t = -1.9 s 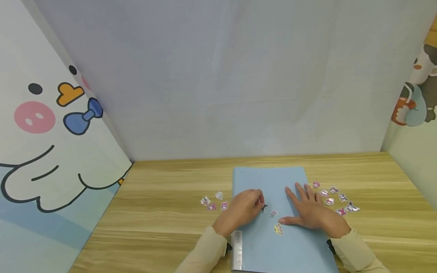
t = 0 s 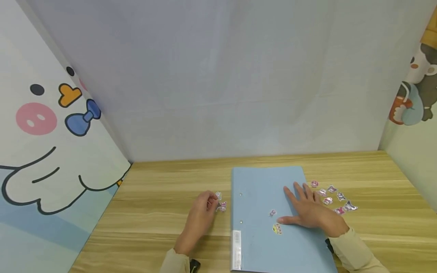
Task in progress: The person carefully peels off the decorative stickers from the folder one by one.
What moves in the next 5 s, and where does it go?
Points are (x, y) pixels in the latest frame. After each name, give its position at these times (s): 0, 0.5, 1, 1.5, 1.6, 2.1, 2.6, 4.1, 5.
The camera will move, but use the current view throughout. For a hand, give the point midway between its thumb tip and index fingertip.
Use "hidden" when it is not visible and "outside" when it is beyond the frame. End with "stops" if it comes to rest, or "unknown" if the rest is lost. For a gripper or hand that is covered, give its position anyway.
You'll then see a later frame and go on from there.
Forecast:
dark purple cartoon sticker: (218, 208) (208, 209) (203, 211) (202, 213) (201, 213) (200, 213) hidden (200, 213) (200, 213)
left hand: (215, 197) (206, 198) (202, 202) (199, 205) (199, 205) (201, 207) (210, 199) (253, 203) (264, 209)

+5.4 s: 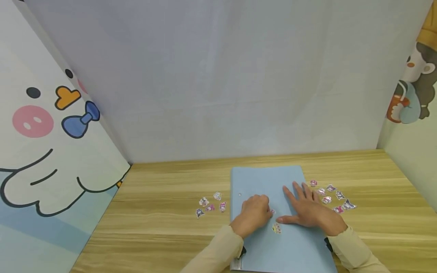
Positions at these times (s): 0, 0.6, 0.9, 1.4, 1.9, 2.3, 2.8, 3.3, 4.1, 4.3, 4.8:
small pink and white sticker: (272, 212) (269, 209) (263, 210) (255, 213) (247, 212) (237, 208) (223, 206) (210, 206) (197, 207) (195, 207) (192, 207)
left hand: (264, 209) (260, 206) (255, 207) (247, 208) (240, 207) (230, 202) (219, 201) (208, 201) (195, 200) (193, 201) (191, 202)

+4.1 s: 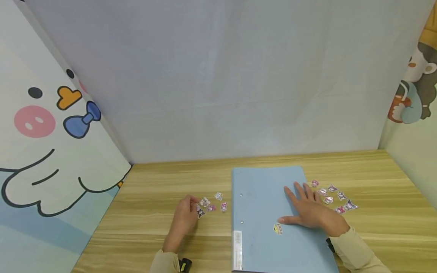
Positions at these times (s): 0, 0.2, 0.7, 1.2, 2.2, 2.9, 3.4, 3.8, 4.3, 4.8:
left hand: (196, 201) (195, 201) (193, 202) (193, 204) (214, 198) (234, 202) (248, 208) (258, 214) (268, 222) (269, 223)

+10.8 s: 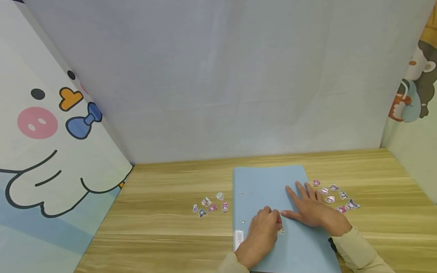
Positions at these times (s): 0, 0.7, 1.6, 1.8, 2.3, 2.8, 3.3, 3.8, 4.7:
yellow cartoon sticker: (281, 230) (280, 231) (275, 231) (270, 231) (258, 224) (244, 219) (233, 219) (223, 220) (219, 220)
left hand: (274, 221) (273, 223) (269, 219) (264, 218) (253, 213) (241, 211) (231, 210) (222, 208) (216, 216)

